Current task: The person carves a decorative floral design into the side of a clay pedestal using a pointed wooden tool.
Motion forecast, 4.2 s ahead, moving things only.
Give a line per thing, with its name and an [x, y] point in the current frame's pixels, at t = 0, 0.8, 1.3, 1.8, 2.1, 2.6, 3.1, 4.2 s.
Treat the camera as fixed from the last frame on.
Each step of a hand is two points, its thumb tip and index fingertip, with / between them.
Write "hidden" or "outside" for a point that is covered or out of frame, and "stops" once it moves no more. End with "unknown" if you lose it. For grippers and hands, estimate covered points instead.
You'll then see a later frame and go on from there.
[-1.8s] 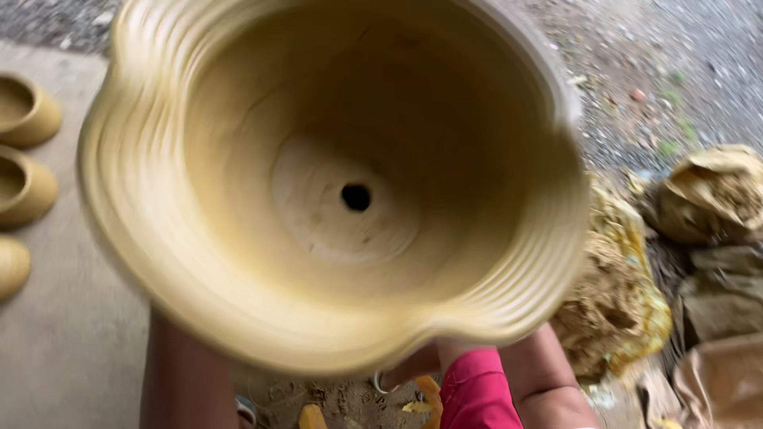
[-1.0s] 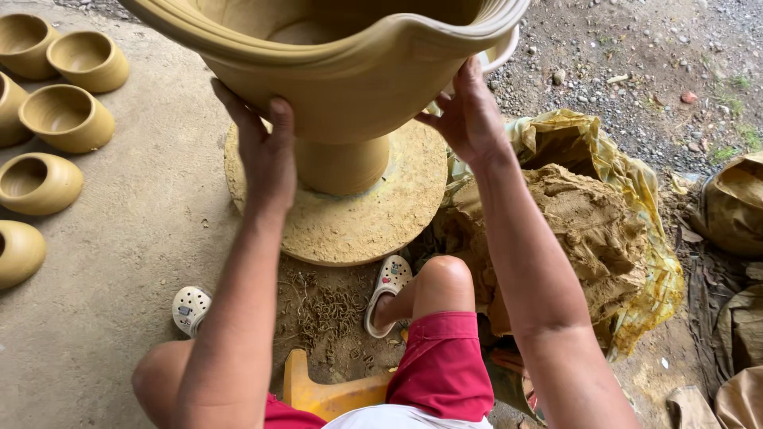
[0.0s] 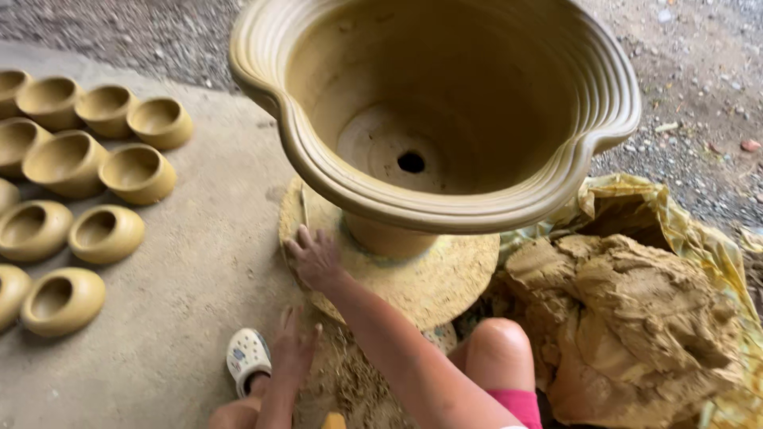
pointed wooden carving tool: [304, 207] [477, 392] [622, 427] [635, 382] outside hidden outside hidden
round pottery turntable: [389, 244] [389, 244] [389, 244] [372, 243] [390, 252] stops
left hand: [315, 321]/[297, 304] [104, 310]/[83, 284] [276, 327]/[263, 299] [351, 338]/[325, 313] [405, 343]/[395, 326] [444, 408]/[450, 395] [428, 368]/[414, 349] [425, 355]/[436, 341]
right hand: [294, 258]/[288, 236] [422, 323]/[411, 314] [473, 334]/[473, 326] [471, 335]/[465, 325] [528, 337]/[513, 321] outside/[499, 414] [508, 360]/[523, 323] [497, 404]/[484, 394]

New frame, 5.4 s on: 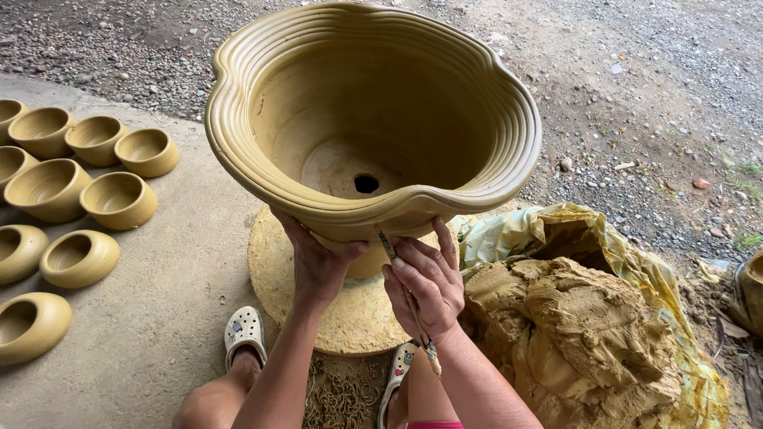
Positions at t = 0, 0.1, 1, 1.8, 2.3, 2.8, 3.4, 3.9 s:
pointed wooden carving tool: [409, 300] [408, 300] [414, 297] [471, 298] [493, 294] [472, 367] [442, 310] [443, 303]
left hand: [370, 246]/[273, 193] [368, 246]/[273, 193] [366, 247]/[269, 196] [357, 249]/[266, 193] [356, 249]/[264, 193] [346, 297]/[329, 270] [342, 356]/[318, 328] [347, 238]/[264, 190]
right hand: [387, 262]/[398, 263] [385, 261]/[397, 263] [395, 255]/[399, 257] [429, 257]/[428, 254] [451, 259]/[449, 250] [418, 313]/[419, 311] [400, 264]/[408, 259] [399, 251]/[405, 247]

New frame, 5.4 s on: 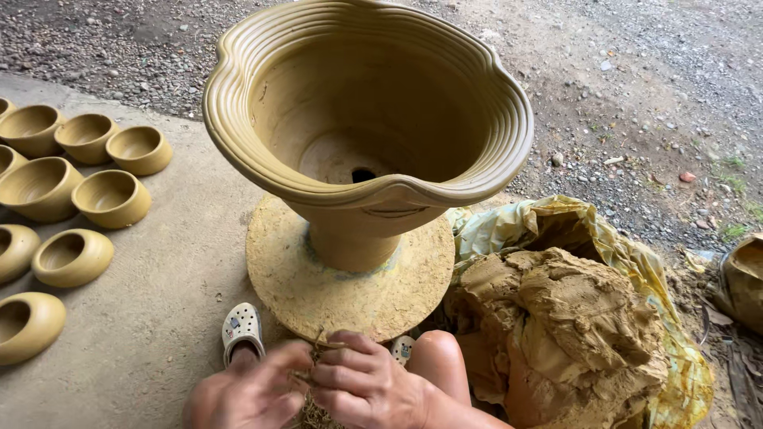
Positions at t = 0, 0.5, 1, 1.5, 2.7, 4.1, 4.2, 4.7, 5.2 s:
pointed wooden carving tool: [328, 350] [498, 343] [478, 331] [421, 290] [421, 284] [401, 350] [399, 355] [413, 290] [404, 280]
left hand: [283, 377]/[280, 359] [308, 381]/[307, 387] [178, 304]/[120, 290] [325, 227]/[236, 164] [357, 226]/[267, 175] [352, 288]/[348, 272] [330, 275]/[340, 274] [359, 228]/[272, 188] [357, 229]/[275, 192]
right hand: [327, 400]/[325, 393] [465, 312]/[466, 308] [448, 297]/[455, 291] [407, 251]/[419, 251] [406, 243]/[415, 247] [372, 307]/[374, 309] [374, 320]/[377, 320] [394, 256]/[407, 250] [383, 247]/[404, 242]

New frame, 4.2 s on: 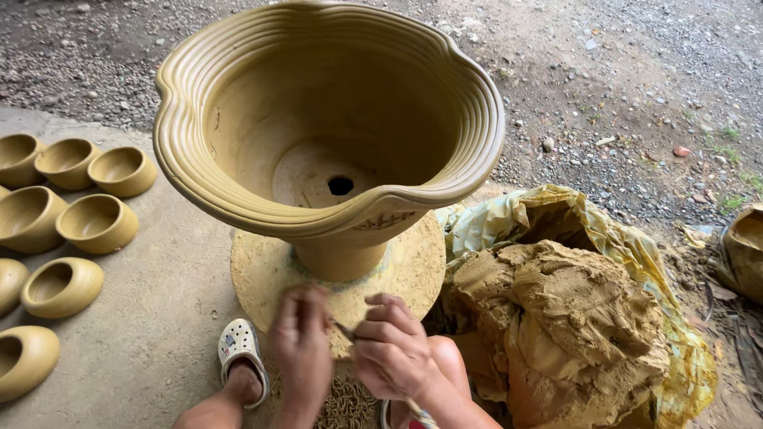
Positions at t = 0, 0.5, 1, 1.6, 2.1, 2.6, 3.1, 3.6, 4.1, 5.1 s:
large clay pedestal pot with wavy rim: [333, 142] [338, 139] [337, 138] [344, 135] [349, 134] [350, 133] [349, 131] [364, 125] [364, 125] [347, 134]
pointed wooden carving tool: [384, 374] [393, 306] [384, 296] [382, 289] [383, 288] [378, 291] [380, 279] [382, 277] [406, 270] [373, 287]
left hand: [312, 292]/[324, 289] [336, 242]/[245, 208] [335, 243]/[249, 210] [336, 240]/[255, 215] [334, 241]/[245, 218] [335, 243]/[247, 216] [330, 254]/[262, 216] [146, 349]/[63, 335] [232, 324]/[152, 295] [335, 239]/[273, 203]
right hand: [357, 338]/[359, 339] [372, 271]/[384, 265] [361, 262]/[381, 256] [366, 255]/[381, 252] [387, 271]/[388, 252] [383, 275]/[386, 254] [385, 272]/[386, 259] [388, 279]/[393, 262] [406, 273]/[409, 256] [378, 263]/[376, 254]

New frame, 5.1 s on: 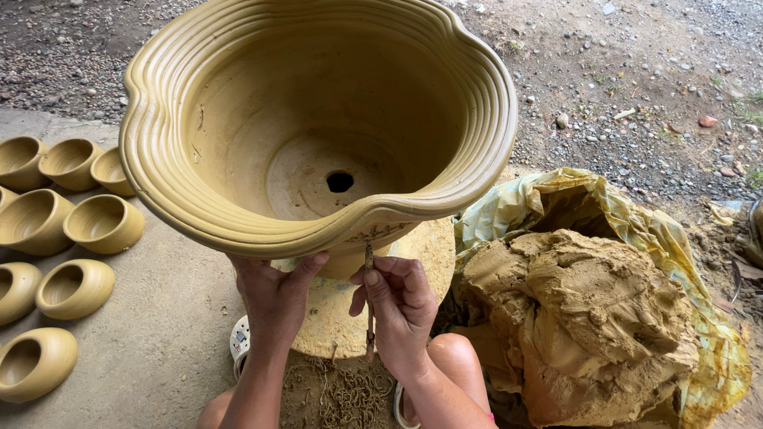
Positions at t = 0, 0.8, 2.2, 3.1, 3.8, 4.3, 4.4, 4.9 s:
large clay pedestal pot with wavy rim: [322, 141] [330, 137] [315, 143] [304, 147] [316, 152] [318, 148] [318, 148] [319, 141]
pointed wooden carving tool: [370, 303] [380, 271] [402, 258] [405, 267] [385, 259] [395, 253] [403, 253] [425, 255]
left hand: [325, 251]/[257, 210] [327, 251]/[295, 223] [315, 256]/[213, 206] [334, 257]/[205, 219] [331, 254]/[208, 216] [324, 257]/[204, 211] stops
right hand: [374, 276]/[372, 265] [378, 269]/[378, 264] [403, 259]/[402, 252] [412, 273]/[411, 265] [389, 263]/[388, 255] [399, 256]/[398, 253] [406, 254]/[407, 252] [435, 258]/[432, 256]

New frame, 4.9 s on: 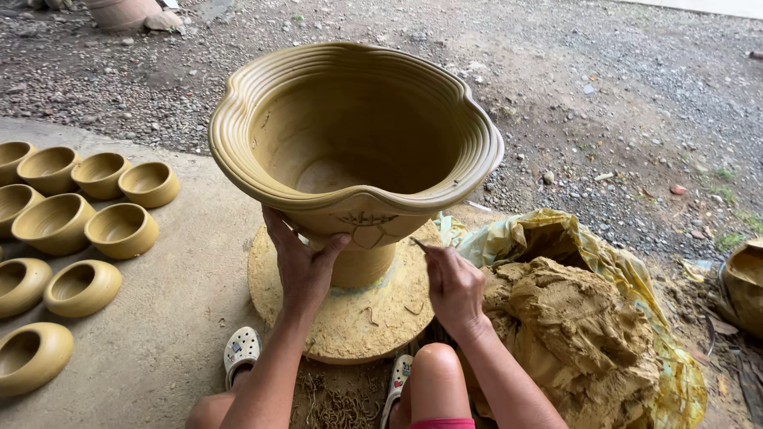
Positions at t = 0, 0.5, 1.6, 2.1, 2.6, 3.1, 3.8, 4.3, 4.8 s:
pointed wooden carving tool: [426, 250] [408, 238] [412, 238] [431, 230] [430, 276] [429, 318] [384, 271] [385, 286] [374, 288]
left hand: [350, 237]/[264, 198] [347, 239]/[261, 196] [346, 240]/[261, 197] [343, 239]/[260, 195] [344, 243]/[265, 202] [337, 317]/[339, 325] [340, 247]/[272, 206] [336, 238]/[253, 188] [351, 240]/[263, 197]
right hand: [433, 253]/[431, 251] [411, 240]/[409, 235] [415, 245]/[413, 234] [433, 232]/[433, 226] [469, 236]/[472, 236] [389, 306]/[388, 306] [383, 254]/[385, 248] [391, 249]/[392, 246] [384, 255]/[385, 257]

